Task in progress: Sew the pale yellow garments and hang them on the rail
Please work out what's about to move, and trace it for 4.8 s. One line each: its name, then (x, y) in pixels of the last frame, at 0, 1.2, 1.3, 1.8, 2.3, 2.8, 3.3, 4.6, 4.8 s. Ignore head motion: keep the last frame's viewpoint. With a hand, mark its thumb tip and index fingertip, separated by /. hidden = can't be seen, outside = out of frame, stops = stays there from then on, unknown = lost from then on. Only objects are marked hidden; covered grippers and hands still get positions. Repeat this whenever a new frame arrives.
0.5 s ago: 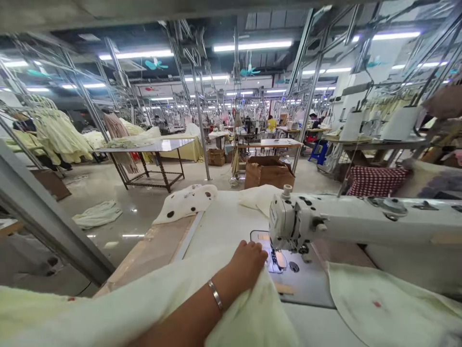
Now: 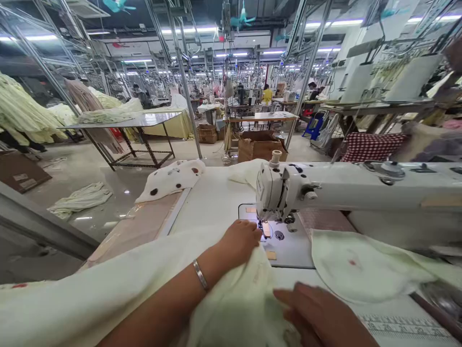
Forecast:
pale yellow printed garment: (166, 284) (167, 279) (169, 276) (173, 268) (178, 259) (184, 259) (186, 249) (219, 209) (195, 237)
left hand: (257, 242)/(257, 242) (256, 266)/(259, 257) (260, 271)/(262, 256) (270, 282)/(265, 252) (269, 263)/(265, 238) (263, 262)/(264, 258) (261, 249)/(262, 249) (269, 213)/(264, 206) (254, 274)/(261, 242)
right hand: (289, 297)/(271, 286) (278, 323)/(265, 315) (280, 313)/(267, 308) (274, 241)/(272, 242) (278, 228)/(280, 227) (276, 305)/(266, 299) (272, 287)/(264, 284) (266, 264)/(265, 248) (272, 260)/(267, 244)

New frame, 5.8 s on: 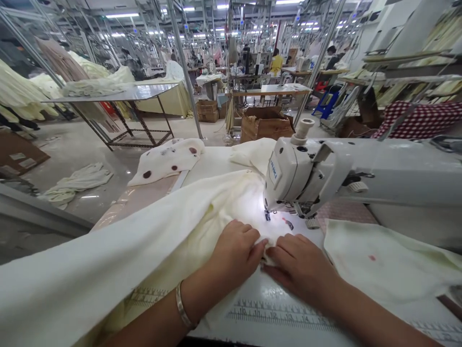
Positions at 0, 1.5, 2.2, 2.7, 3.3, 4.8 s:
pale yellow printed garment: (177, 241) (179, 241) (184, 222) (186, 223) (183, 213) outside
left hand: (265, 239)/(255, 251) (267, 263)/(268, 249) (266, 234)/(265, 229) (264, 235)/(263, 242) (253, 212)/(258, 215) (88, 319)/(82, 313)
right hand: (268, 263)/(272, 258) (276, 271)/(274, 276) (278, 244)/(269, 246) (285, 226)/(281, 229) (286, 221)/(280, 220) (275, 251)/(268, 249)

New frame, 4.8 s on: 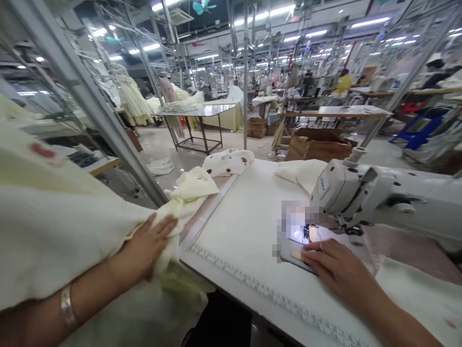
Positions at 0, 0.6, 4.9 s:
pale yellow printed garment: (123, 231) (238, 253) (246, 248)
pale yellow pocket piece: (419, 299) (419, 299) (346, 317)
left hand: (172, 248)/(170, 242) (212, 198)/(210, 197) (289, 279)/(296, 260)
right hand: (311, 259)/(303, 255) outside/(318, 301) (427, 344)/(411, 320)

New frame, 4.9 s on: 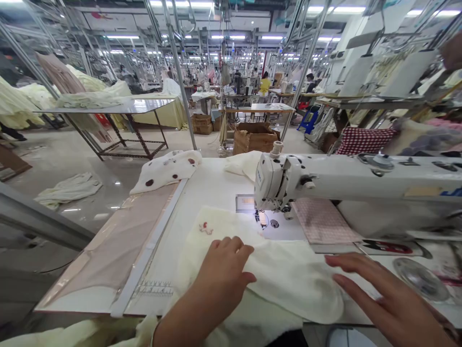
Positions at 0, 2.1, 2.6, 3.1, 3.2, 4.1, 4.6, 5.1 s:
pale yellow printed garment: (206, 260) (205, 251) (205, 242) (206, 252) (206, 251) (213, 240) (208, 230) (208, 271)
pale yellow pocket piece: (292, 277) (259, 279) (252, 273) (259, 290) (259, 295) (237, 232) (238, 247) (240, 266)
left hand: (249, 271)/(252, 250) (262, 246)/(262, 230) (265, 244)/(263, 225) (265, 249)/(264, 229) (269, 261)/(265, 237) (252, 227)/(251, 207) (252, 218)/(246, 198) (243, 203)/(248, 204)

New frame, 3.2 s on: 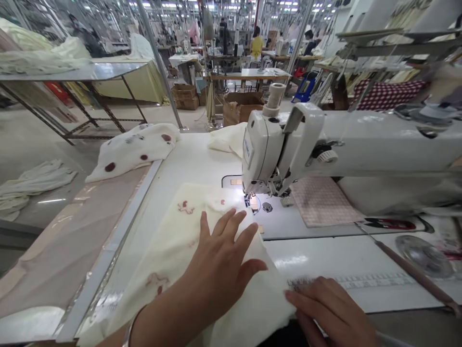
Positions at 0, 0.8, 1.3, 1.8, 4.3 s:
pale yellow printed garment: (180, 251) (193, 233) (187, 222) (187, 271) outside
pale yellow pocket piece: (249, 299) (222, 220) (224, 239) (227, 261) hidden
left hand: (261, 256)/(257, 226) (240, 213)/(240, 189) (241, 202)/(233, 179) (230, 185)/(236, 185) (170, 306)/(163, 308)
right hand: (299, 302)/(286, 292) (260, 231)/(249, 231) (260, 224)/(250, 215) (262, 281)/(265, 259) unknown

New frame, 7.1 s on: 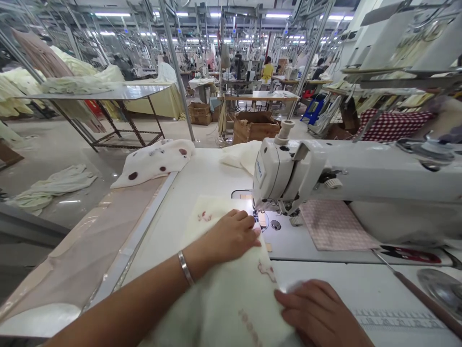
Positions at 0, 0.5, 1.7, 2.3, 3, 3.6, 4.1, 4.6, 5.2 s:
pale yellow printed garment: (220, 284) (201, 276) (189, 256) outside hidden (193, 280) (201, 280) (195, 266) (201, 292)
left hand: (260, 241)/(257, 233) (283, 321)/(280, 282) (260, 280)/(253, 251) outside unknown
right hand: (298, 311)/(287, 316) (298, 316)/(284, 317) (267, 270)/(255, 265) (299, 312)/(278, 289) unknown

